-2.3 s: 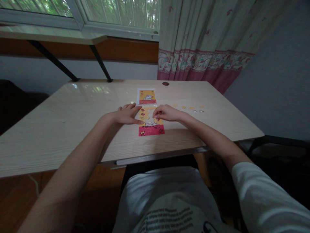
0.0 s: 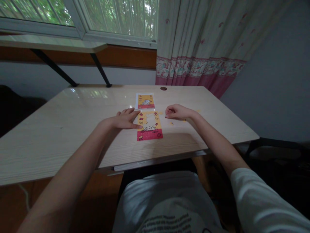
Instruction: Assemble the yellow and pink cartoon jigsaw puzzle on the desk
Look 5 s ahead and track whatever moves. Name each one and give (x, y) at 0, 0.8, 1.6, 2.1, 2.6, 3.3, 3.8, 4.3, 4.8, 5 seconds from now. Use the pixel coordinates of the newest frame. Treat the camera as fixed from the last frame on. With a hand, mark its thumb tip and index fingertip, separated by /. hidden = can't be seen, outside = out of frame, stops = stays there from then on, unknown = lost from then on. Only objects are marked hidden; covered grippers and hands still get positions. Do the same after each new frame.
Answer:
white puzzle piece with dark markings: (167, 117) (151, 118) (155, 117) (155, 122) (157, 124) (156, 124) (156, 125) (156, 124) (155, 119) (160, 116)
left hand: (143, 128)/(139, 111) (143, 128)/(141, 111) (153, 118)/(151, 120) (153, 122)/(152, 124) (148, 131)/(146, 113) (147, 132)/(144, 112) (147, 133)/(145, 113) (148, 133)/(145, 113) (148, 128)/(144, 112) (145, 121)/(142, 110)
right hand: (166, 118)/(167, 117) (151, 119)/(152, 116) (153, 114)/(155, 114) (157, 121)/(157, 123) (158, 123)/(158, 125) (156, 125)/(155, 123) (156, 127)/(155, 124) (156, 124)/(156, 123) (155, 118)/(152, 118) (161, 115)/(157, 115)

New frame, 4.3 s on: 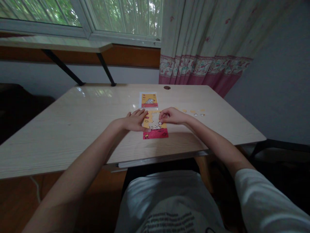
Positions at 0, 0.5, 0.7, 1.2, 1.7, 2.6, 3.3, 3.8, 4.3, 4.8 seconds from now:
white puzzle piece with dark markings: (160, 123) (158, 118) (163, 115) (183, 108) (188, 107) (172, 115) hidden hidden hidden hidden
yellow and white puzzle piece: hidden hidden hidden (175, 122) (175, 122) (175, 122) (174, 121) (169, 120) (159, 119) (152, 123)
left hand: (151, 131)/(149, 111) (152, 127)/(148, 111) (148, 120)/(146, 109) (148, 124)/(145, 110) stops
right hand: (160, 123)/(160, 121) (159, 117)/(156, 116) (164, 113)/(161, 114) (185, 107)/(183, 107) (190, 106)/(189, 107) (174, 115)/(173, 115) (176, 126)/(173, 123) (168, 120)/(168, 117) (158, 118)/(157, 116) (152, 124)/(152, 122)

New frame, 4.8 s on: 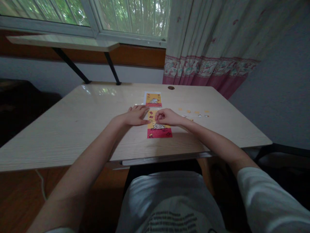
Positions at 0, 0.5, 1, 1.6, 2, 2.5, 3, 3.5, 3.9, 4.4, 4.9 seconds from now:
white and yellow patterned puzzle piece: (206, 116) (206, 116) (206, 116) (207, 116) (207, 115) (208, 115) (208, 116) (208, 116) (207, 116) (168, 116) (160, 121)
right hand: (156, 123)/(156, 121) (157, 123)/(155, 122) (154, 123)/(155, 123) (173, 111)/(174, 113) (192, 107)/(191, 108) (207, 115)/(210, 115) (206, 121)/(208, 117) (207, 121)/(209, 117) (206, 120)/(209, 117) (168, 119)/(168, 117) (159, 123)/(158, 123)

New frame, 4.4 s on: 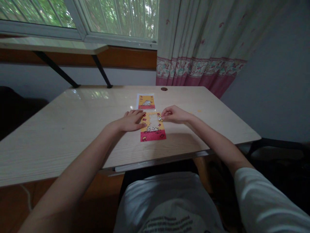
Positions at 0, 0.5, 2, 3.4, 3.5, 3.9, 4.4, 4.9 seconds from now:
white and yellow patterned puzzle piece: (160, 118) (153, 124) (187, 116) hidden hidden (186, 116) stops
white puzzle piece with black lines: (177, 117) (177, 117) (177, 117) (177, 118) (175, 117) (156, 121) (151, 125) (153, 125)
right hand: (161, 120)/(161, 119) (152, 125)/(151, 125) (189, 116)/(188, 116) (179, 120)/(178, 118) (177, 119)/(177, 116) (157, 122)/(157, 121) (153, 124)/(152, 125) (154, 125)/(152, 127)

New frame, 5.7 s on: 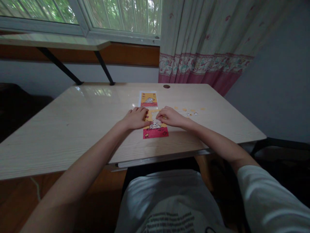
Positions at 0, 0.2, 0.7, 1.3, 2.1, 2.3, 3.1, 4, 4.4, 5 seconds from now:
white puzzle piece with black lines: (156, 122) (156, 122) (155, 122) (155, 123) (155, 122) (155, 122) (157, 119) (170, 110) (178, 113) (179, 113)
right hand: (158, 119)/(156, 121) (158, 121)/(157, 123) (157, 126)/(156, 123) (159, 123)/(156, 124) (157, 125)/(156, 123) (157, 126)/(156, 123) (158, 119)/(158, 119) (172, 111)/(169, 111) (180, 113)/(178, 113) (187, 112)/(186, 111)

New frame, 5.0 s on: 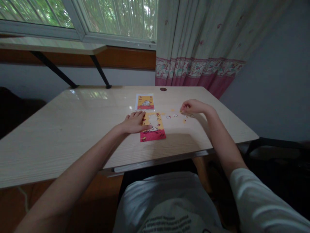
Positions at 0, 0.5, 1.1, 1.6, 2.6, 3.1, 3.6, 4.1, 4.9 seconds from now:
mostly white puzzle piece: (191, 116) (192, 116) (166, 119) (153, 124) (153, 123) (176, 121) stops
left hand: (151, 126)/(145, 113) (145, 120)/(144, 112) (145, 124)/(144, 113) (145, 125)/(144, 115) (145, 125)/(145, 115) (145, 124)/(144, 115) (145, 124)/(144, 115) (145, 124)/(144, 115) (145, 120)/(143, 113)
right hand: (183, 114)/(182, 113) (193, 120)/(194, 117) (169, 119)/(170, 119) (153, 125)/(155, 126) (154, 123)/(156, 123) (177, 122)/(179, 122) (197, 108)/(198, 109) (193, 113)/(196, 112) (190, 111)/(191, 111)

